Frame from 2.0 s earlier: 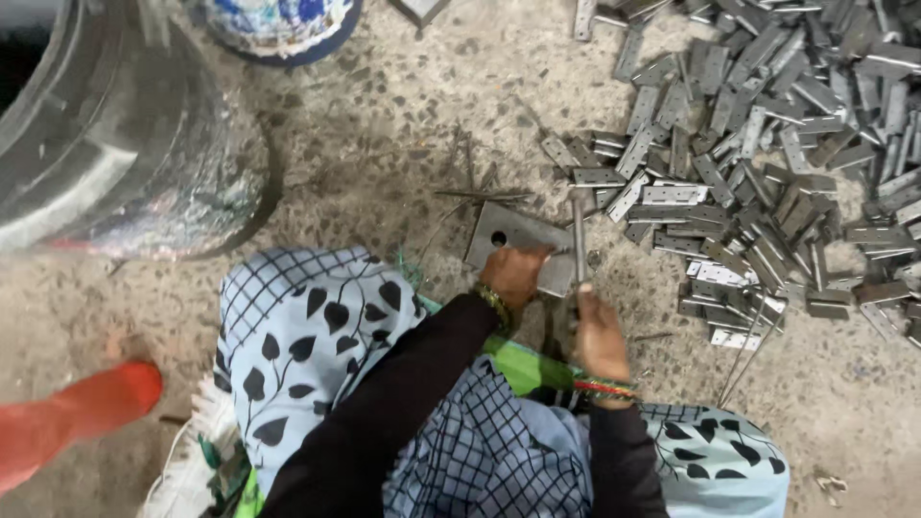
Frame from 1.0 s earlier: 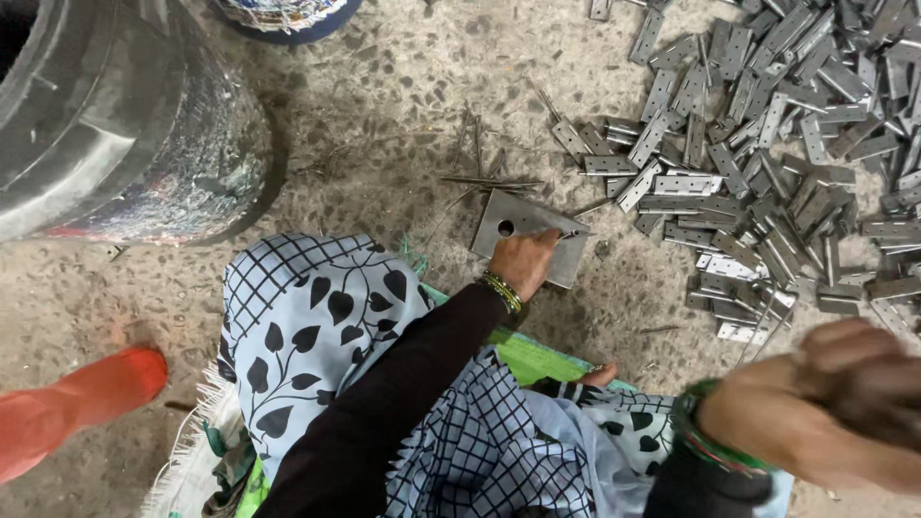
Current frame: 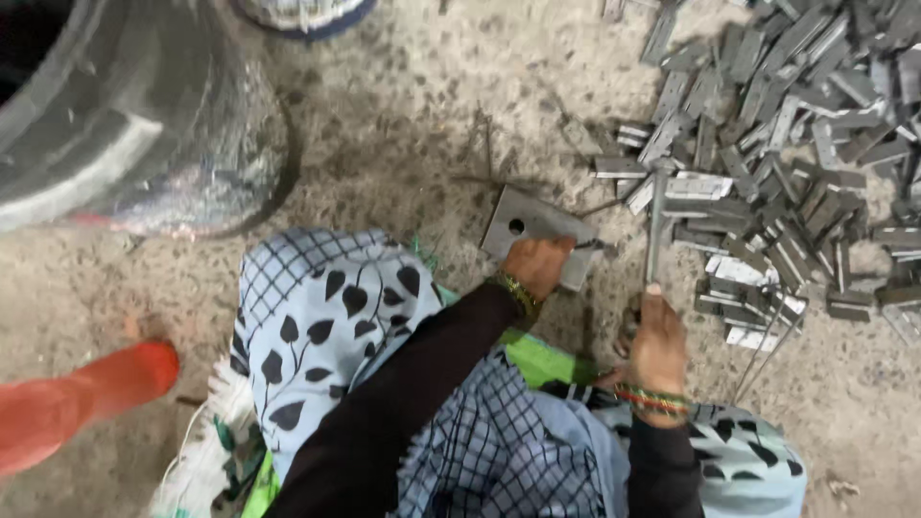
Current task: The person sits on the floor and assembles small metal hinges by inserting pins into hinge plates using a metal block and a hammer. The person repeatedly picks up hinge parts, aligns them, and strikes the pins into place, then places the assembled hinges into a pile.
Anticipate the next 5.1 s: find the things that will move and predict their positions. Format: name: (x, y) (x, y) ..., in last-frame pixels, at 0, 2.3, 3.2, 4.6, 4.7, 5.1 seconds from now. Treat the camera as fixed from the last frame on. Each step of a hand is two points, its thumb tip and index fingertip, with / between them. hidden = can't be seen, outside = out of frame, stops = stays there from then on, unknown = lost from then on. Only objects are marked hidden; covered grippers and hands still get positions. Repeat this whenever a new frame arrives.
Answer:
steel striking rod: (655, 242) hidden (668, 331) stops
pair of long thin wires: (763, 353) hidden (807, 368) outside outside (804, 266)
left hand: (559, 263)/(568, 245) (260, 218)/(246, 169) (527, 276)/(527, 263) (851, 268)/(878, 264) (814, 270)/(845, 265) (709, 262)/(748, 246)
right hand: (671, 312)/(638, 329) (604, 266)/(613, 260) (762, 374)/(783, 392) outside outside outside

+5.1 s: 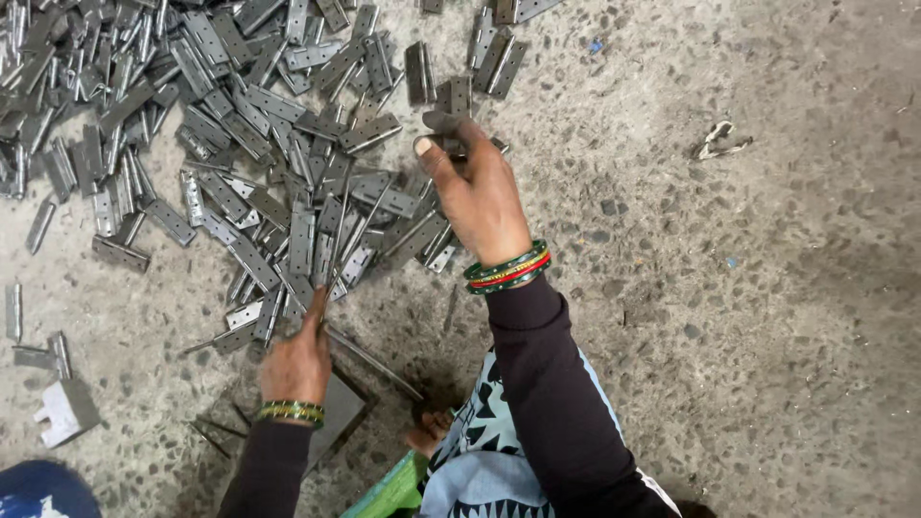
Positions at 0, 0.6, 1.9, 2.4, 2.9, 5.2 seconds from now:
pair of long thin wires: (353, 230) (532, 56) (529, 205) (370, 356) (339, 134) hidden
left hand: (325, 327)/(318, 286) (485, 153)/(495, 113) (451, 298)/(477, 257) (312, 446)/(320, 398) (337, 248)/(316, 211) unknown
right hand: (427, 145)/(435, 122) (665, 107)/(679, 79) (672, 111)/(658, 121) (648, 102)/(632, 116) (555, 108)/(544, 101) (382, 392)/(395, 375)

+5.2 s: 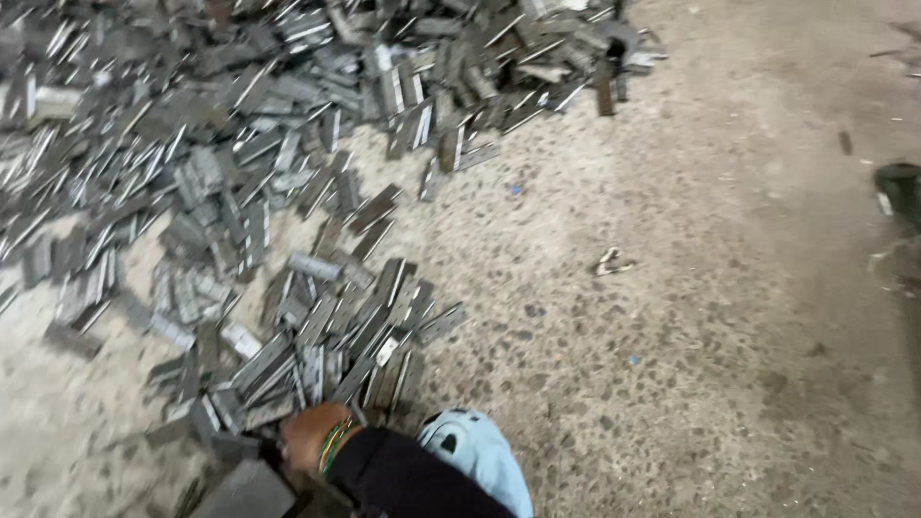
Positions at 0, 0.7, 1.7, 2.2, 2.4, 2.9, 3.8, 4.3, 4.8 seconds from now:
steel hinge: hidden hidden (328, 302) (205, 413) (222, 462) (251, 495) (231, 500) outside (232, 496)
right hand: (292, 453)/(303, 438) (307, 358)/(304, 330) (310, 318)/(327, 296) (213, 412)/(198, 408) (250, 440)/(227, 437) (256, 516)/(237, 496) (238, 507)/(252, 484) (215, 450)/(242, 436) (245, 487)/(266, 474)

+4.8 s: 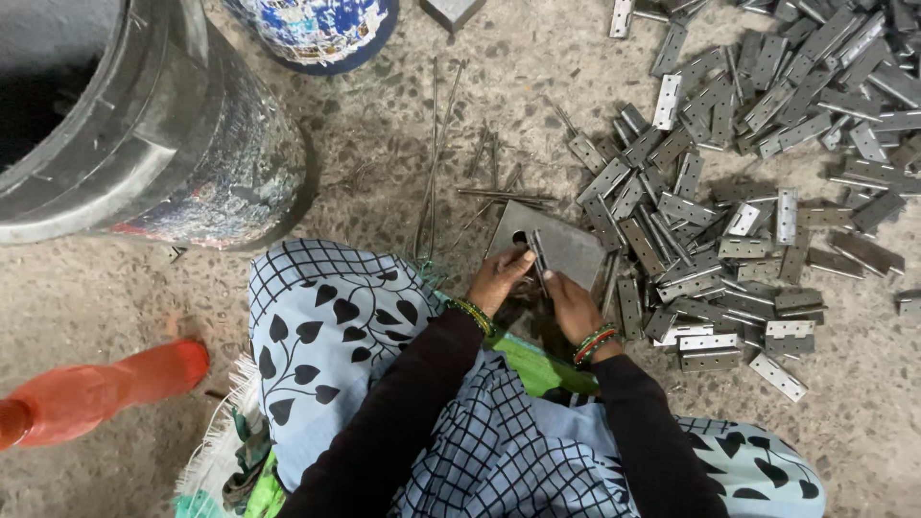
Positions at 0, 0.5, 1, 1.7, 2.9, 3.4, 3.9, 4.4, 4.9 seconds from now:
steel hinge: (537, 256) (537, 252) (513, 252) (523, 258) (504, 254) (510, 264) (504, 269) (505, 265) (508, 257)
steel hinge: hidden (594, 213) (598, 221) (645, 252) (531, 248) (523, 262) (517, 266) (516, 262) (518, 255)
steel hinge: hidden hidden hidden hidden hidden (706, 239) (711, 227) (613, 215) (532, 254)
left hand: (529, 257)/(531, 252) (516, 253)/(526, 250) (533, 257)/(536, 250) (536, 259)/(541, 252) (516, 251)/(519, 257) (525, 263)/(524, 254) (523, 261)/(525, 258) (523, 255)/(529, 257) (535, 259)/(517, 272)
right hand: (555, 271)/(552, 276) (556, 263)/(549, 263) (604, 232)/(621, 209) (638, 255)/(638, 246) (550, 271)/(549, 258) (655, 248)/(684, 238) (719, 241)/(714, 243) (612, 240)/(604, 244) (552, 271)/(560, 268)

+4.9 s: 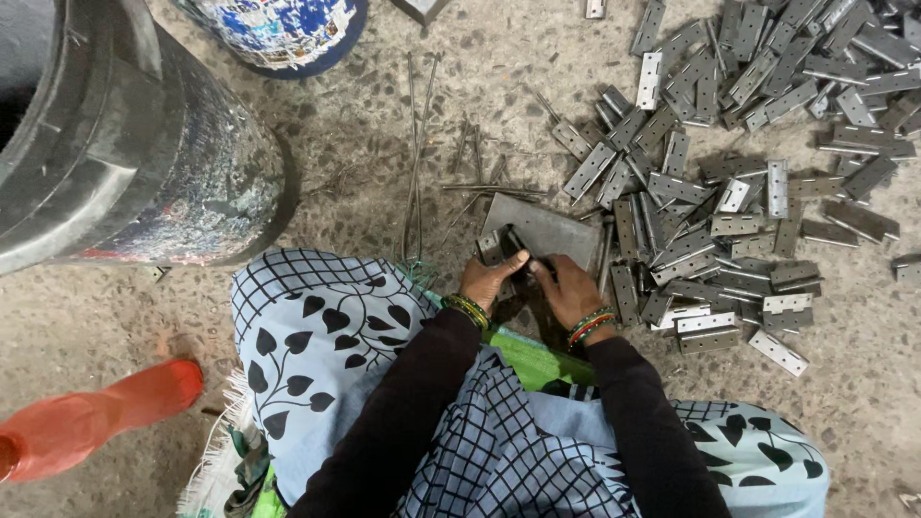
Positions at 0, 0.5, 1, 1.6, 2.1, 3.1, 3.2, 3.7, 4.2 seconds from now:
steel hinge: (494, 252) (493, 256) (471, 253) (486, 261) (494, 252) (485, 249) stops
steel hinge: (518, 248) (532, 257) (497, 273) (504, 257) (514, 250) hidden hidden hidden hidden
steel hinge: hidden hidden hidden (656, 235) (646, 212) (522, 253) (515, 247) (521, 251) (527, 254)
left hand: (520, 253)/(504, 266) (520, 257)/(514, 253) (503, 249)/(503, 251) (508, 256)/(511, 253) (518, 252)/(518, 246) (519, 250)/(511, 246) (518, 249)/(510, 244) (516, 252)/(505, 241) (507, 255)/(497, 242)
right hand: (538, 264)/(548, 259) (557, 254)/(553, 252) (512, 280)/(515, 261) (653, 240)/(667, 240) (632, 237)/(639, 215) (538, 263)/(540, 262) (532, 268)/(539, 264) (535, 269)/(541, 260) (551, 256)/(550, 253)

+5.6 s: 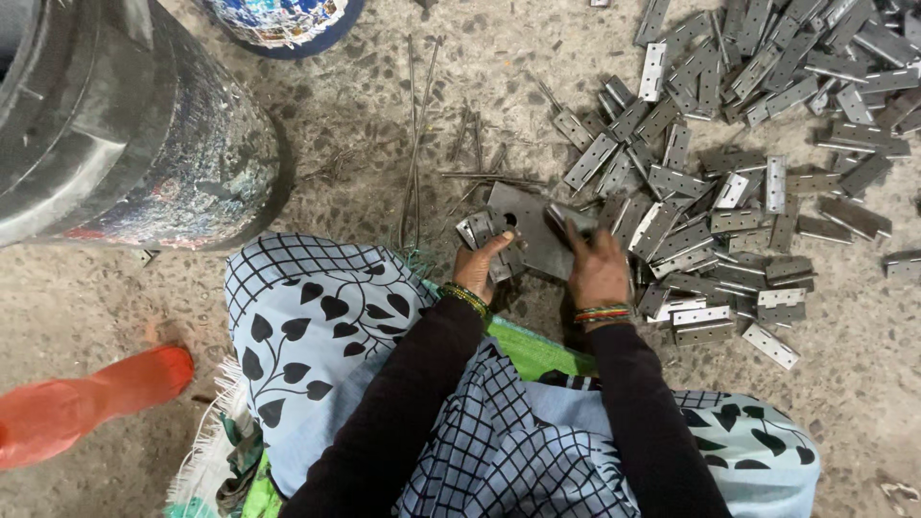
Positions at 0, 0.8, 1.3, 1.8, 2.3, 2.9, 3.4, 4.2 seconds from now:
steel striking rod: hidden hidden hidden hidden (609, 273) (566, 217) (556, 249) (600, 249)
steel hinge: (478, 239) (489, 242) (498, 250) (499, 247) (538, 232) (534, 232) (539, 240) (532, 220)
steel hinge: (564, 224) (529, 244) (542, 255) (511, 246) (545, 232) (542, 231) (545, 239) (539, 223)
left hand: (510, 240)/(508, 239) (524, 249)/(516, 256) (520, 254)/(519, 260) (522, 243)/(518, 240) (557, 249)/(556, 221) (548, 248)/(550, 223) (555, 250)/(554, 221) (552, 237)/(548, 220)
right hand: (589, 243)/(588, 206) (531, 264)/(543, 244) (561, 249)/(562, 243) (566, 267)/(583, 262) (643, 251)/(629, 264) (583, 272)/(597, 235) (559, 283)/(579, 251) (595, 284)/(603, 293)

